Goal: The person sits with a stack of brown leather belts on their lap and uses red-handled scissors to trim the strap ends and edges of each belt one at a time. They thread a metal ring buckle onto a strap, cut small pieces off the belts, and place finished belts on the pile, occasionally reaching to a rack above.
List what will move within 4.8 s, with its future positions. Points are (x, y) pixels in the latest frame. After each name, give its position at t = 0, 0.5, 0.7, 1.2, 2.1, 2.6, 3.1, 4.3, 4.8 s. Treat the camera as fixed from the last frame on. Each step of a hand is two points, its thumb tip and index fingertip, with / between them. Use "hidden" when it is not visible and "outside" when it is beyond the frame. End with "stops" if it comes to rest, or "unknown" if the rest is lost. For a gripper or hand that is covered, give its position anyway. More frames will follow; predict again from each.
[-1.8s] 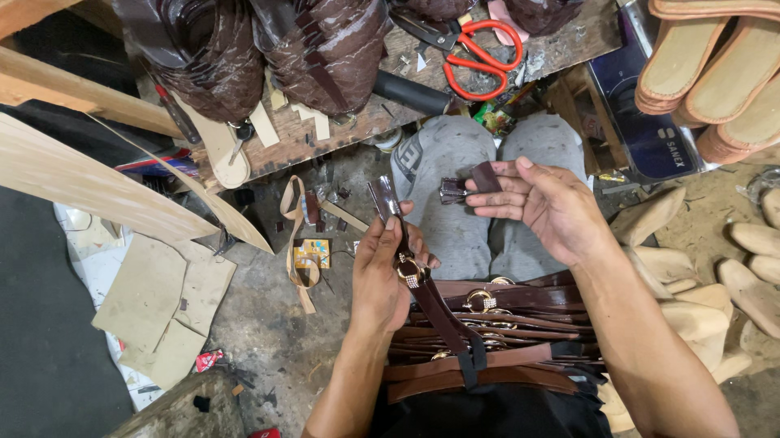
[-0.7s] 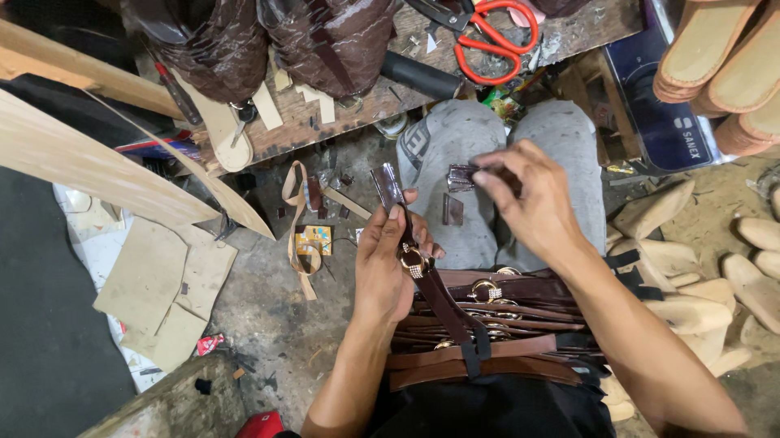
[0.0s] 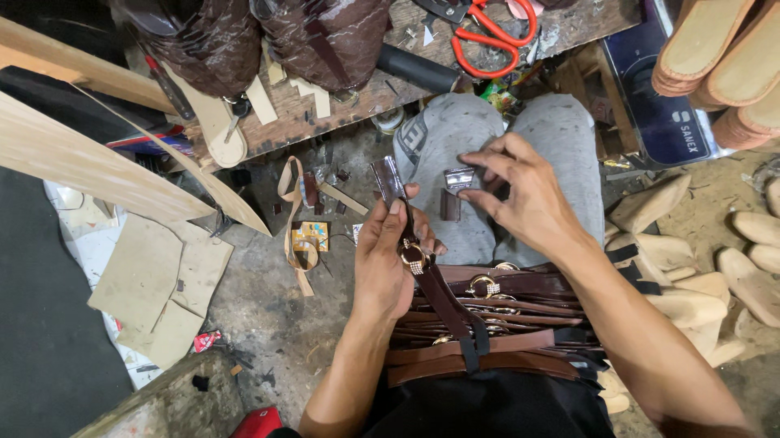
small brown leather piece: (451, 206) (451, 206) (451, 206) (451, 206) (451, 206) (453, 209) (513, 135) hidden hidden
small brown leather piece: (461, 179) (460, 177) (461, 177) (463, 171) (478, 145) stops
right hand: (466, 200)/(463, 160) (467, 198)/(463, 163) (469, 195)/(466, 164) (468, 190)/(466, 160) (478, 163)/(486, 128) (460, 212)/(466, 204) (521, 139)/(521, 116) (487, 135)/(488, 132) (477, 162)/(482, 127)

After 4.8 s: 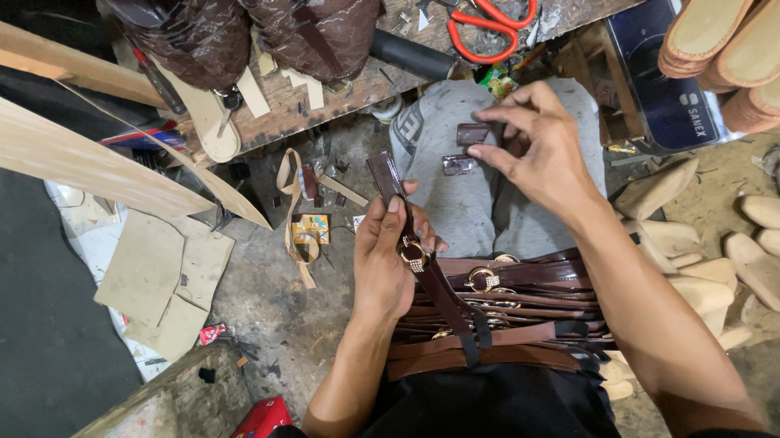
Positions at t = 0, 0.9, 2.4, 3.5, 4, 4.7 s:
glossy dark brown strap with gold ring: (414, 255) (412, 257) (444, 256) (502, 177) (497, 178) (490, 179)
small brown leather piece: (474, 134) (473, 132) (474, 158) hidden (500, 156) (427, 192)
left hand: (394, 203)/(415, 188) (393, 204)/(414, 189) (431, 198)/(454, 184) (434, 187)/(433, 173) (410, 191)/(416, 176) (410, 196)/(417, 178)
right hand: (474, 154)/(479, 117) (474, 148)/(480, 131) (485, 165)/(489, 156) (537, 162)/(536, 147) (519, 156)/(517, 137) (440, 193)/(438, 176)

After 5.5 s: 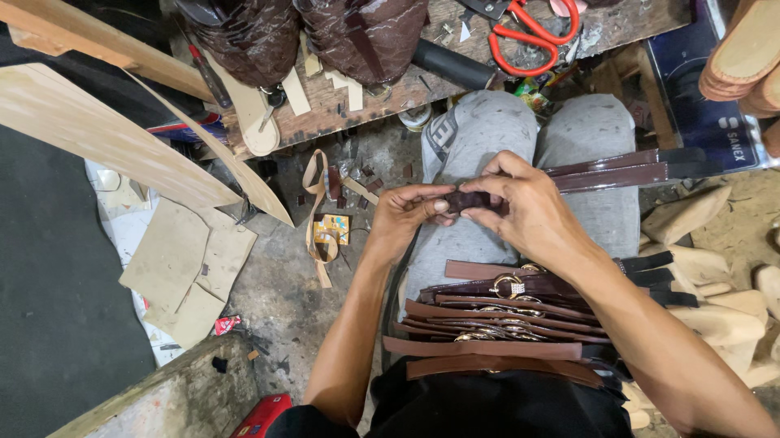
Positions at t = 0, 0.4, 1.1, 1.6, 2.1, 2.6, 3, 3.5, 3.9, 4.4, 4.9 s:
red-handled scissors: (503, 16) (503, 16) (507, 7) (572, 264) (485, 280) (485, 280) (488, 276) (490, 268) (495, 268) (579, 178) (592, 181)
glossy dark brown strap with gold ring: (524, 189) (543, 181) (542, 176) (545, 180) (564, 202) (561, 204) (546, 206) (552, 196) (551, 191) (551, 191) (507, 146)
left hand: (444, 202)/(452, 185) (454, 206)/(455, 191) (463, 201)/(463, 190) (464, 206)/(463, 190) (479, 231)/(475, 218) (480, 233)/(476, 222) (480, 231)/(477, 220) (478, 232)/(477, 222) (468, 224)/(465, 215) (472, 234)/(472, 220) (526, 174)/(532, 155)
right hand: (468, 221)/(464, 188) (468, 220)/(465, 188) (531, 22)/outside (548, 274)/(538, 299) (495, 289)/(456, 309) (503, 281)/(465, 318) (504, 284)/(475, 319) (503, 272)/(484, 312) (493, 280)/(502, 311) (614, 196)/(614, 160) (542, 206)/(573, 185)

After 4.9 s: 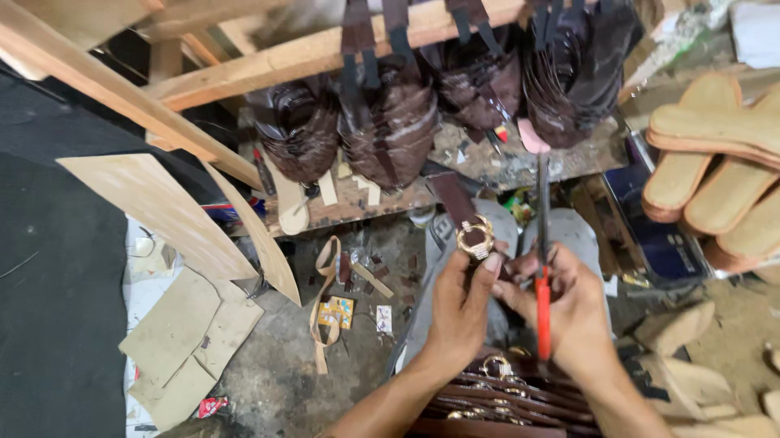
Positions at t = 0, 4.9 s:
red-handled scissors: (544, 270) (621, 275)
right hand: (504, 286)/(527, 271) (570, 287)/(582, 289)

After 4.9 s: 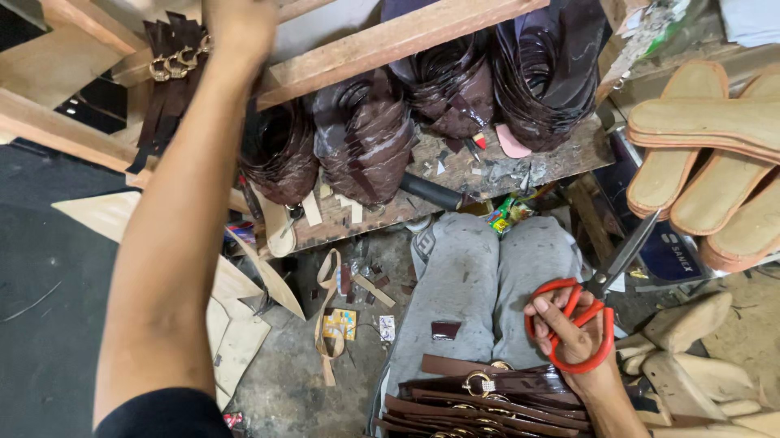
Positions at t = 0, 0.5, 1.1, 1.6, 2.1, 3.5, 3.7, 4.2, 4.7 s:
red-handled scissors: (595, 290) (601, 291) (611, 303) (584, 382) (565, 400) (629, 396) (630, 390) (642, 385) (684, 408)
glossy dark brown strap with gold ring: (479, 384) (479, 384) (479, 384) (479, 384) (482, 397) (496, 295) stops
crossed brown strap with gold ring: hidden hidden hidden hidden hidden (492, 381) (495, 380) (498, 388) (497, 404)
right hand: (543, 304)/(556, 305) (547, 303)/(560, 305) (553, 308)/(566, 315) (562, 390)/(577, 389) (559, 426)/(557, 398) (589, 405)/(617, 397) (591, 400)/(615, 390) (597, 388)/(628, 386) (628, 391)/(664, 403)

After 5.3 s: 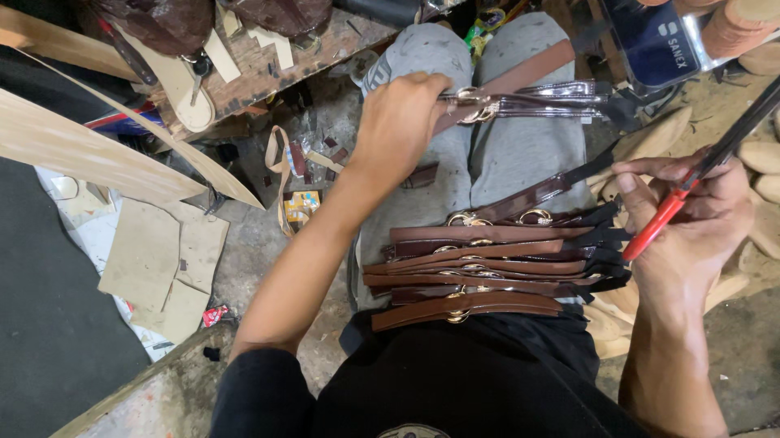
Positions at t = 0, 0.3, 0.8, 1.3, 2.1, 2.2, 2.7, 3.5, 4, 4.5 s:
red-handled scissors: (686, 185) (693, 182) (581, 183) (744, 145) (747, 162) (739, 159) (642, 119) (520, 105) (454, 85) (509, 86)
crossed brown strap with gold ring: (466, 107) (464, 101) (462, 92) stops
brown strap with gold ring: (466, 223) (466, 223) (473, 216) (347, 179) (485, 100) stops
glossy dark brown strap with gold ring: (478, 218) (479, 218) (484, 212) (507, 139) (451, 100) stops
glossy dark brown strap with gold ring: (535, 218) (535, 218) (535, 218) (535, 218) (535, 218) (535, 218) (535, 218) (477, 110) (389, 181) (390, 179)
left hand: (449, 107)/(449, 87) (440, 115)/(449, 81) (468, 246)/(469, 225) (335, 186)/(344, 169) (513, 294)/(508, 229) (512, 283)/(498, 216) (498, 256)/(486, 216) (402, 164)/(389, 127) (354, 149)/(363, 125) (350, 153)/(361, 121)
right hand: (625, 175)/(670, 175) (621, 183)/(667, 178) (590, 211)/(598, 183) (646, 171)/(706, 159) (669, 158)/(724, 154) (661, 156)/(716, 152) (590, 142)/(625, 133) (520, 143)/(533, 113) (466, 118)/(488, 81) (484, 119)/(518, 108)

